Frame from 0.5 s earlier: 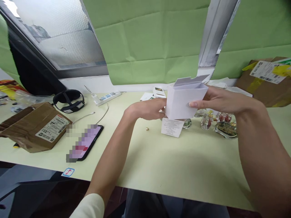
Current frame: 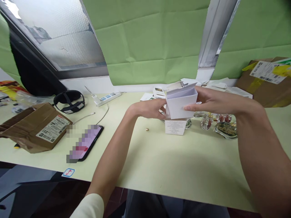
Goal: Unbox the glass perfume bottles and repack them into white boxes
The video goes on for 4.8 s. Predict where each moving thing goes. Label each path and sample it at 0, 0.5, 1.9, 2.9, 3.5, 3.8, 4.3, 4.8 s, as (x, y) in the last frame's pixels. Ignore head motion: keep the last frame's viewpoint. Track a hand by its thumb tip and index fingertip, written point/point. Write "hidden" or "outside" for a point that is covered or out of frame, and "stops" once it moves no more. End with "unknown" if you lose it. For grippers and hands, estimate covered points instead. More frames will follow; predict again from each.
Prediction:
plain white cardboard box liner: (181, 104) (175, 107) (177, 113) (176, 115) stops
right hand: (187, 110)/(182, 102) (181, 114)/(169, 100) (177, 111)/(176, 111) (174, 119)/(175, 119) (175, 115)/(175, 117) stops

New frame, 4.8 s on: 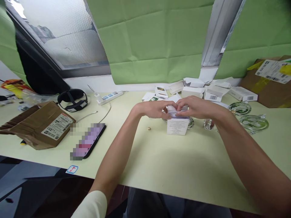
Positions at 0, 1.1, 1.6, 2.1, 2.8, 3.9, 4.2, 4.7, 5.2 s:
white perfume box with printed text: (177, 125) (178, 125) (176, 125) (155, 94) (136, 106) stops
oval glass perfume bottle: (191, 123) (191, 123) (191, 123) (191, 123) (191, 123) (187, 123) (187, 124) (185, 125) (184, 126)
left hand: (172, 118)/(180, 111) (172, 118)/(180, 112) (170, 118)/(179, 111) (147, 94)/(150, 81) (132, 105)/(135, 97) (177, 117)/(181, 115) (177, 116)/(179, 119) (172, 117)/(177, 118) (170, 117)/(176, 118)
right hand: (176, 115)/(179, 117) (178, 114)/(179, 114) (176, 111)/(169, 99) (205, 92)/(201, 87) (186, 125)/(186, 111) (179, 130)/(182, 114) (181, 128)/(182, 114) (187, 132)/(180, 115) (192, 130)/(184, 113)

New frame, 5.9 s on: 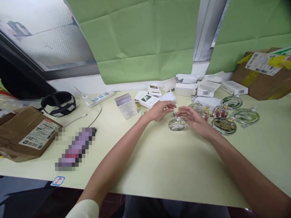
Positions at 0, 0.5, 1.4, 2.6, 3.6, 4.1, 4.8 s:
white perfume box with printed text: (126, 107) (126, 107) (126, 107) (126, 107) (126, 107) (127, 107) (152, 115)
small silver spray pump: (176, 111) (177, 111) (176, 114) (175, 116) stops
left hand: (174, 110)/(177, 109) (180, 109)/(183, 109) (179, 116)/(177, 116) (175, 117)/(176, 117) (168, 122)/(172, 115) (126, 104)/(127, 100) (148, 111)/(153, 103)
right hand: (184, 121)/(179, 109) (187, 111)/(187, 106) (179, 126)/(175, 112) (179, 125)/(173, 116) (178, 124)/(173, 117) (176, 127)/(174, 111) (177, 125)/(177, 109)

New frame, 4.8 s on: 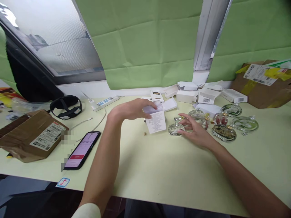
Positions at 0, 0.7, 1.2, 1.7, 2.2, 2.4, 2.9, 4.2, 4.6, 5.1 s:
white perfume box with printed text: (156, 121) (169, 127) (169, 127) (168, 128) (167, 129) (167, 129) (168, 129) (174, 120) (164, 121) (131, 107)
oval glass perfume bottle: (176, 129) (178, 111) (169, 115) (167, 116) (167, 117) (167, 117) (168, 117) (169, 108) (183, 91) (189, 91)
small silver spray pump: (177, 123) (181, 102) (167, 106) (161, 111) (163, 110) (163, 111) (164, 113) (170, 96) (190, 73) (192, 77)
left hand: (151, 117)/(156, 109) (166, 127)/(168, 119) (167, 129)/(168, 120) (170, 127)/(172, 118) (168, 124)/(167, 119) (167, 123)/(166, 118) (167, 123)/(166, 119) (164, 121)/(164, 113) (163, 113)/(159, 112) (128, 105)/(126, 101)
right hand: (178, 131)/(178, 116) (185, 114)/(181, 92) (173, 117)/(167, 99) (169, 119)/(163, 111) (170, 119)/(166, 112) (171, 120)/(166, 113) (171, 119)/(168, 114) (174, 105)/(171, 101) (188, 87)/(188, 86) (192, 88)/(194, 86)

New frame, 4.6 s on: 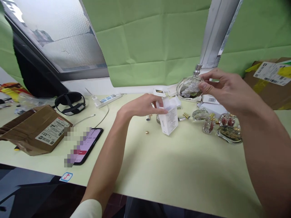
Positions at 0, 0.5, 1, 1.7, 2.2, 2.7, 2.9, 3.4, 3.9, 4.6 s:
white perfume box with printed text: (169, 119) (134, 104) (134, 111) (134, 111) (134, 111) (134, 111) (134, 111) (135, 110) (172, 124) (173, 125)
oval glass perfume bottle: (190, 88) (195, 89) (195, 92) (189, 108) (188, 108) (186, 108) (186, 106) (195, 95) (187, 103) (174, 114)
small silver spray pump: (198, 70) (199, 75) (199, 77) (187, 97) hidden hidden hidden hidden hidden hidden
silver perfume cap: (181, 119) (181, 119) (181, 119) (182, 108) (183, 96) (183, 95) (185, 93) (201, 80) (189, 90) (174, 103)
left hand: (168, 112)/(162, 110) (131, 102)/(129, 98) (141, 99)/(139, 94) (176, 115)/(180, 114) (187, 98)/(189, 92) (189, 108)/(189, 89) (183, 106)/(183, 86) (135, 107)/(136, 102) (168, 123)/(173, 115) (171, 126)/(174, 120)
right hand: (196, 85)/(195, 84) (199, 86)/(201, 84) (199, 88)/(201, 85) (193, 106)/(192, 102) unknown

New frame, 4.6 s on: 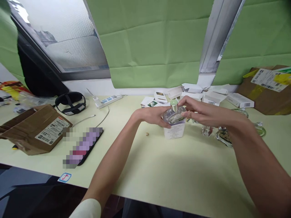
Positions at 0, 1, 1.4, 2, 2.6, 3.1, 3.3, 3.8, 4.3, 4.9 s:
oval glass perfume bottle: (174, 116) (174, 119) (174, 119) (175, 121) (174, 122) (174, 123) (173, 122) (173, 123) hidden hidden
silver perfume cap: (175, 106) (171, 113) (172, 114) (172, 115) hidden hidden hidden hidden hidden hidden
left hand: (171, 128)/(174, 122) (176, 123)/(177, 118) (175, 123)/(175, 118) (175, 125)/(173, 119) (179, 118)/(173, 123) (176, 119)/(180, 122) (173, 119)/(179, 119) (172, 122)/(181, 118) (174, 124)/(183, 118) (180, 121)/(182, 112)
right hand: (182, 114)/(179, 111) (179, 122)/(179, 116) (179, 121)/(179, 115) (178, 119)/(185, 112) (178, 120)/(174, 107) (177, 121)/(172, 109) (176, 120)/(171, 110) (174, 121)/(172, 116) (175, 125)/(170, 116) (178, 123)/(175, 109)

